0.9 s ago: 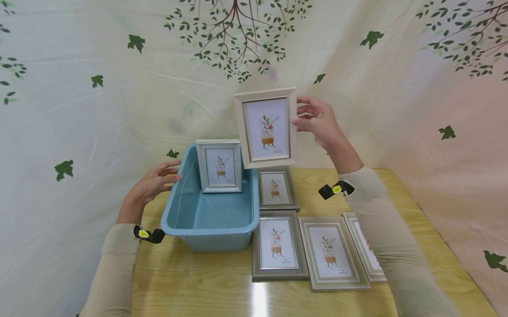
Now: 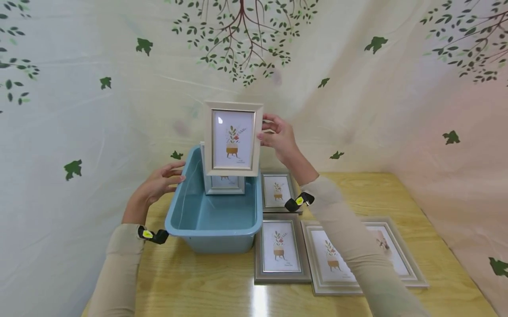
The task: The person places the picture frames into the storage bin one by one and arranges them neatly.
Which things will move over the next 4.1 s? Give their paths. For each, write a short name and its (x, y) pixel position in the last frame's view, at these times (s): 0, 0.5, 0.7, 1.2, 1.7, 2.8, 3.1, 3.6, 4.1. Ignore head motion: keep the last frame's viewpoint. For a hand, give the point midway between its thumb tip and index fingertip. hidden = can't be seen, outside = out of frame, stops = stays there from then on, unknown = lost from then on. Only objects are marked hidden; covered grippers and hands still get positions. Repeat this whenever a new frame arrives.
small cream picture frame: (233, 139) (228, 150) (228, 153) (229, 160) (227, 164) (223, 173) stops
right hand: (258, 126) (251, 135) (251, 140) (250, 148) (245, 152) (237, 159) (235, 160) (232, 152) (237, 153)

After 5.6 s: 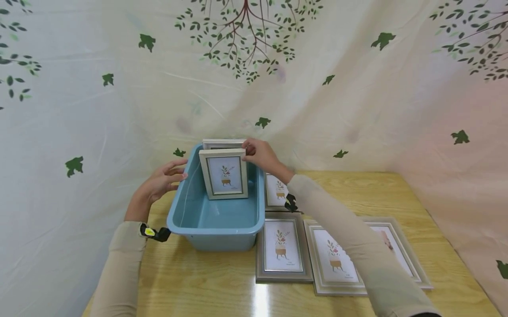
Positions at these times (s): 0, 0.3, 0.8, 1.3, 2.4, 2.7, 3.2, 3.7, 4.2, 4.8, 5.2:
right hand: (242, 153) (243, 154) (246, 150) (247, 150) (283, 156) (295, 166) (300, 177) (298, 181) stops

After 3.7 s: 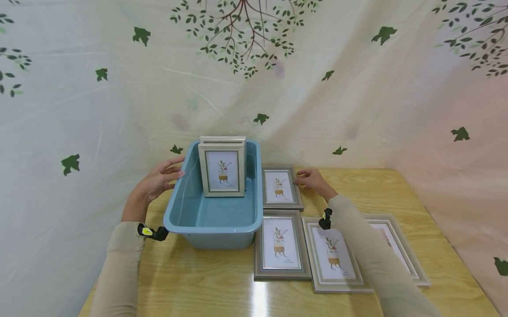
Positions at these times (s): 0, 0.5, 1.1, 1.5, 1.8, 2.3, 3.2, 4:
right hand: (296, 178) (295, 179) (296, 179) (295, 178) (295, 177) (296, 172) (298, 172) (299, 167)

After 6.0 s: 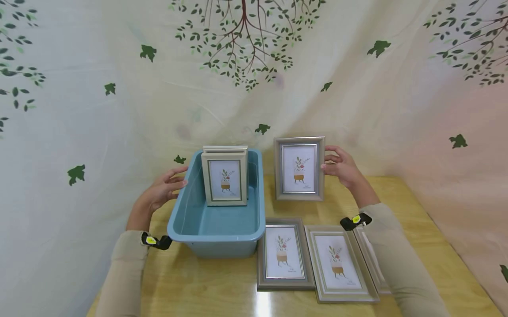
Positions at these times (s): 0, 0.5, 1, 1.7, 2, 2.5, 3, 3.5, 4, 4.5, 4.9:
small gray picture frame: (299, 169) (302, 144) (281, 134) (233, 148) (226, 153) (225, 162) (227, 172) (227, 174) (226, 175) (224, 179) (221, 182)
right hand: (321, 157) (327, 135) (308, 126) (259, 135) (252, 139) (249, 149) (250, 159) (248, 163) (242, 165) (240, 168) (237, 169)

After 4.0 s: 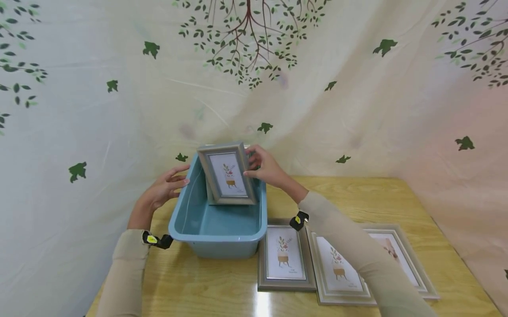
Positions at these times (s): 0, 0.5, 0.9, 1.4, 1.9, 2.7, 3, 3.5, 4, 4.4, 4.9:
small gray picture frame: (228, 174) (226, 178) (223, 181) (222, 183) (220, 184) (225, 186) stops
right hand: (244, 164) (242, 167) (240, 168) (238, 172) (238, 173) (241, 167) (244, 164) stops

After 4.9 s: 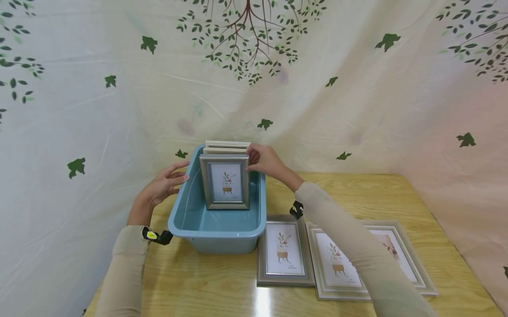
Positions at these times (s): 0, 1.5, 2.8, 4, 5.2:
medium gray-brown picture frame: (283, 248) (283, 248) (283, 248) (285, 248) (285, 233)
right hand: (246, 163) (273, 171) (290, 219) (289, 218) (296, 200)

